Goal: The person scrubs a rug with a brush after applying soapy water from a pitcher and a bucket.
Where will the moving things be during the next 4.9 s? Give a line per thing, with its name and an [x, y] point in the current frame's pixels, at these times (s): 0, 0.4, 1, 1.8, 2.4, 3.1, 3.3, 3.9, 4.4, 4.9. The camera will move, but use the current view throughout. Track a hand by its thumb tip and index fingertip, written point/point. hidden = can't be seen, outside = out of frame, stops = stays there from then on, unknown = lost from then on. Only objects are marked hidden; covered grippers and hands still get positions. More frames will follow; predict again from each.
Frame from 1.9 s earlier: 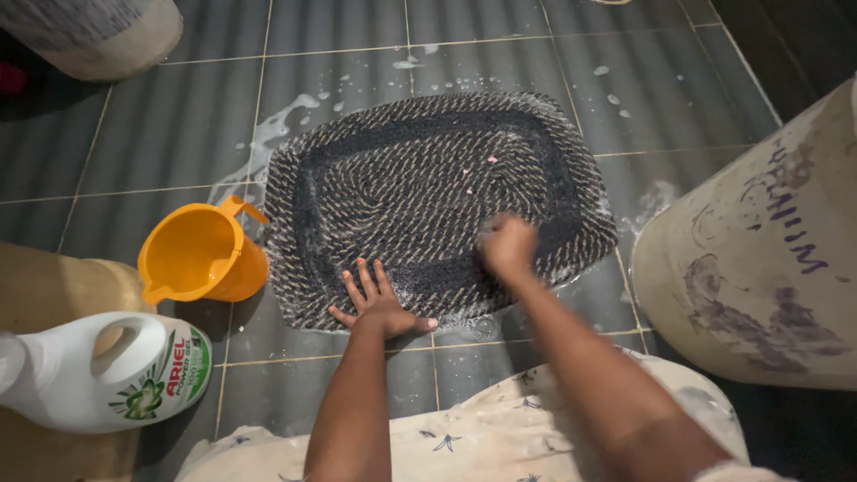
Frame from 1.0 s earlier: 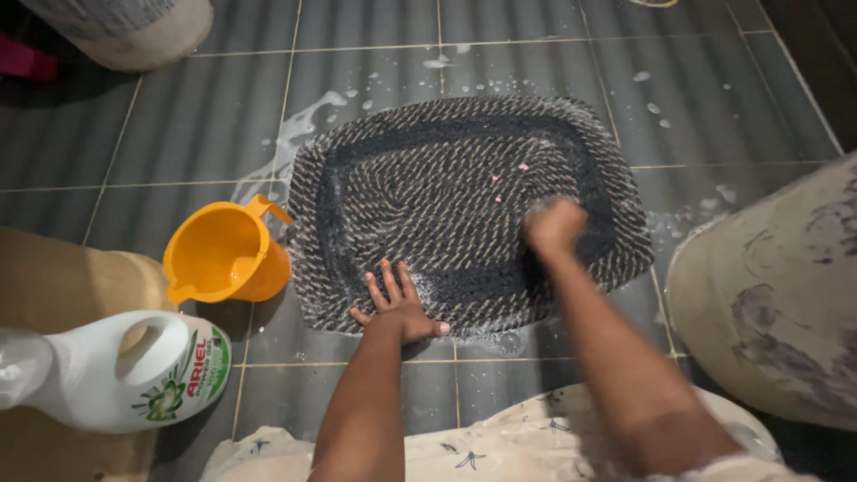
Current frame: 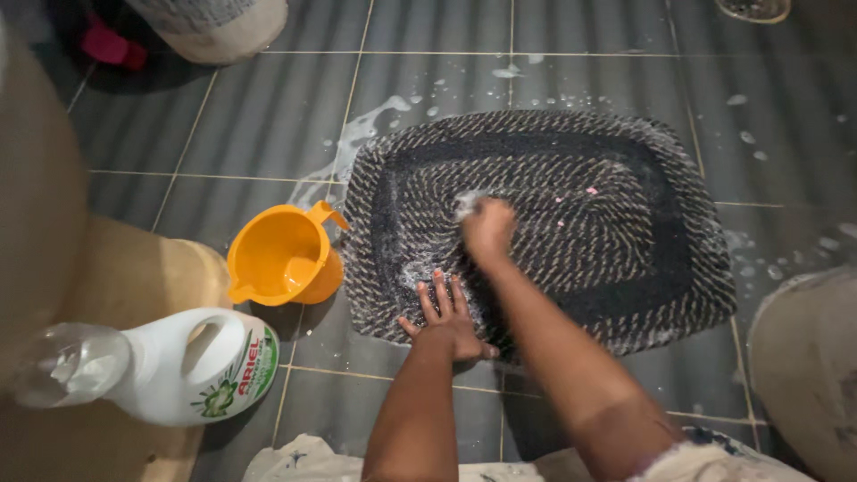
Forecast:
small green scrubber: [470, 204] [585, 195] [417, 201] [514, 154] [536, 135] [581, 140] [645, 136] hidden hidden [363, 293]
right hand: [478, 215]/[481, 208] [597, 210]/[601, 211] [426, 209]/[429, 207] [530, 158]/[534, 163] [540, 146]/[536, 144] [585, 147]/[583, 144] [647, 148]/[646, 147] [681, 236]/[687, 241] [476, 150]/[478, 150] [375, 293]/[364, 291]

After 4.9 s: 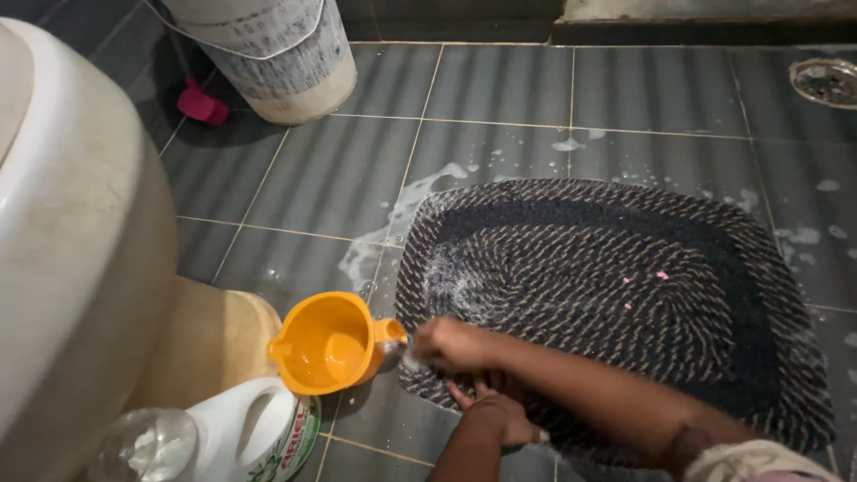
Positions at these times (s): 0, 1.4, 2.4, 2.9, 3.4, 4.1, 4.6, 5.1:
orange plastic pitcher: [329, 343] [329, 343] [463, 318] hidden outside outside outside outside
small green scrubber: [414, 353] [585, 299] [562, 377] stops
left hand: [547, 441]/[510, 373] [558, 438]/[513, 346] [470, 334]/[472, 327] unknown
right hand: [427, 357]/[416, 353] [579, 325]/[579, 311] [650, 417]/[669, 323] unknown

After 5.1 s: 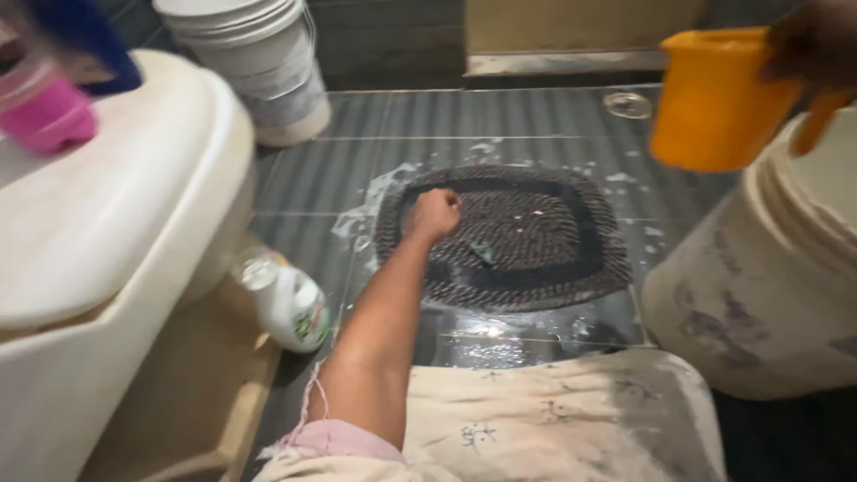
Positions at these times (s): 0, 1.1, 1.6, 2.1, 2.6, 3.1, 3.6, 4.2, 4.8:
orange plastic pitcher: [723, 100] [421, 238] [424, 259] [388, 248] [404, 180] [431, 192] [443, 223] [424, 232] [404, 249]
left hand: [454, 210]/[455, 205] [390, 227]/[391, 218] [409, 268]/[405, 252] [395, 244]/[378, 231] [415, 177]/[403, 161] [444, 196]/[425, 173] [456, 234]/[438, 206] [434, 247]/[416, 219] [410, 261]/[396, 233]
right hand: [771, 100]/[776, 85] [419, 226]/[412, 226] [429, 248]/[421, 245] [441, 219]/[431, 226] [435, 170]/[423, 175] [522, 180]/[512, 180] [482, 220]/[469, 221] [471, 237]/[463, 236] [446, 246]/[437, 247]

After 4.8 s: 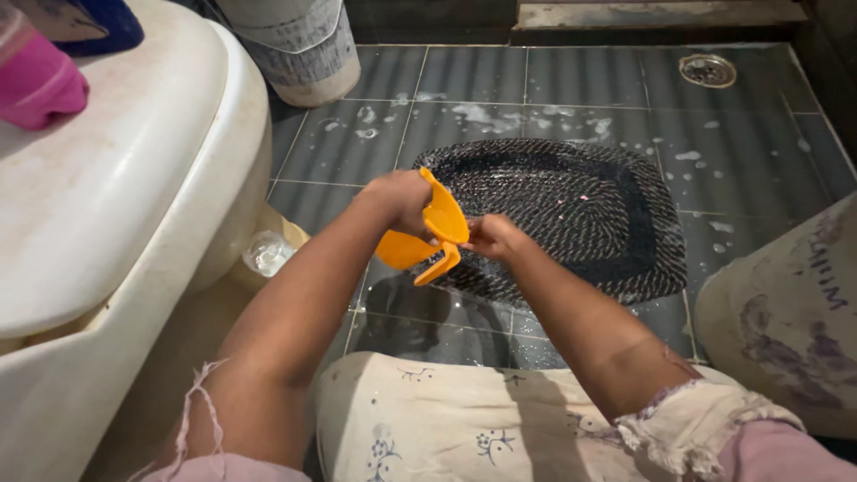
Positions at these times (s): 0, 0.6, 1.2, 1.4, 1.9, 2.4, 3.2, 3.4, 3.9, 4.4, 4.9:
orange plastic pitcher: [423, 230] [424, 251] [423, 286] [443, 292] [520, 284] [506, 285] [587, 225] [508, 237] [403, 270] [522, 89] outside
left hand: [429, 248]/[415, 214] [424, 271]/[413, 237] [431, 294]/[428, 257] [450, 304]/[448, 267] [523, 297]/[515, 261] [517, 296]/[509, 255] [593, 238]/[569, 213] [521, 244]/[501, 215] [373, 252]/[376, 202] [406, 244]/[413, 210] [675, 219]/[695, 186]
right hand: [470, 224]/[460, 223] [456, 240]/[441, 242] [454, 264]/[440, 263] [472, 270]/[455, 272] [552, 261]/[534, 258] [536, 260]/[519, 258] [635, 193]/[626, 172] [551, 254]/[529, 219] [413, 250]/[413, 236] [569, 86]/[557, 91] outside

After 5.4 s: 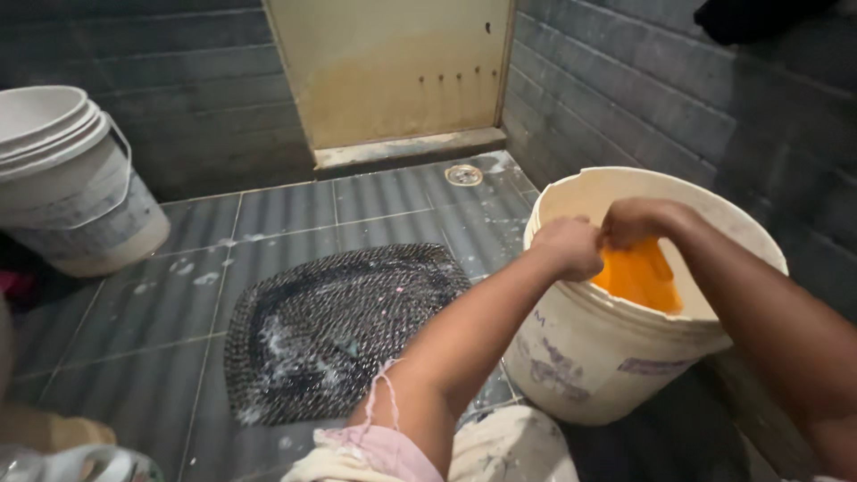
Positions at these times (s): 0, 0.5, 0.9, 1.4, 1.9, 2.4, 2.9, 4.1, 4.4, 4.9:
orange plastic pitcher: [635, 274] [610, 302] hidden hidden hidden [603, 294] [613, 281] [645, 192] [621, 148] [345, 213]
left hand: [595, 257]/[595, 250] [574, 264]/[571, 255] [578, 268]/[575, 258] [583, 272]/[581, 259] [585, 275]/[583, 261] [589, 271]/[585, 248] [587, 227]/[593, 222] [611, 226]/[612, 147] [594, 193]/[583, 139] [336, 256]/[337, 233]
right hand: [612, 246]/[600, 245] [570, 295]/[573, 299] [542, 260]/[548, 283] [534, 251]/[534, 261] [536, 272]/[536, 278] [584, 280]/[580, 282] [621, 254]/[610, 251] [687, 161]/[677, 148] [666, 123]/[656, 112] [401, 207]/[398, 183]

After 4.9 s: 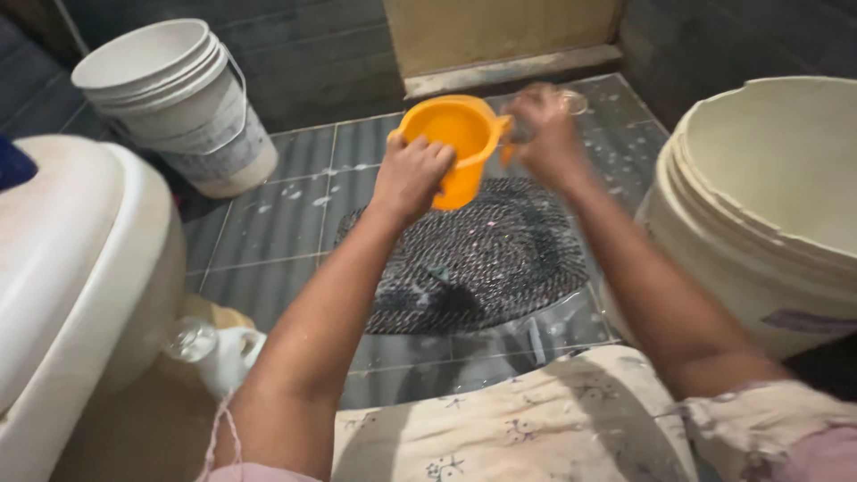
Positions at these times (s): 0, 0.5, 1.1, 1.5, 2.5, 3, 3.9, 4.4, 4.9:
orange plastic pitcher: [450, 147] [375, 285] [386, 303] [409, 309] [314, 294] stops
small green scrubber: [435, 277] [435, 277] [435, 277] [441, 267] [486, 264] [476, 253] [461, 244] [447, 248] [513, 220]
dark braided rug: [463, 256] [477, 259] [482, 261] stops
left hand: [441, 189]/[444, 165] [378, 291]/[373, 278] [382, 301]/[383, 290] [410, 279]/[418, 270] [325, 300]/[318, 296] [395, 299]/[389, 272] [427, 302]/[405, 276] [423, 300]/[402, 277] [423, 299]/[398, 276]
right hand: [509, 141]/[509, 114] [439, 324]/[459, 288] [468, 317]/[481, 290] [451, 282]/[445, 274] [501, 281]/[496, 264] [494, 284]/[491, 264] [490, 273]/[492, 257] [473, 270]/[472, 272] [544, 250]/[538, 244]

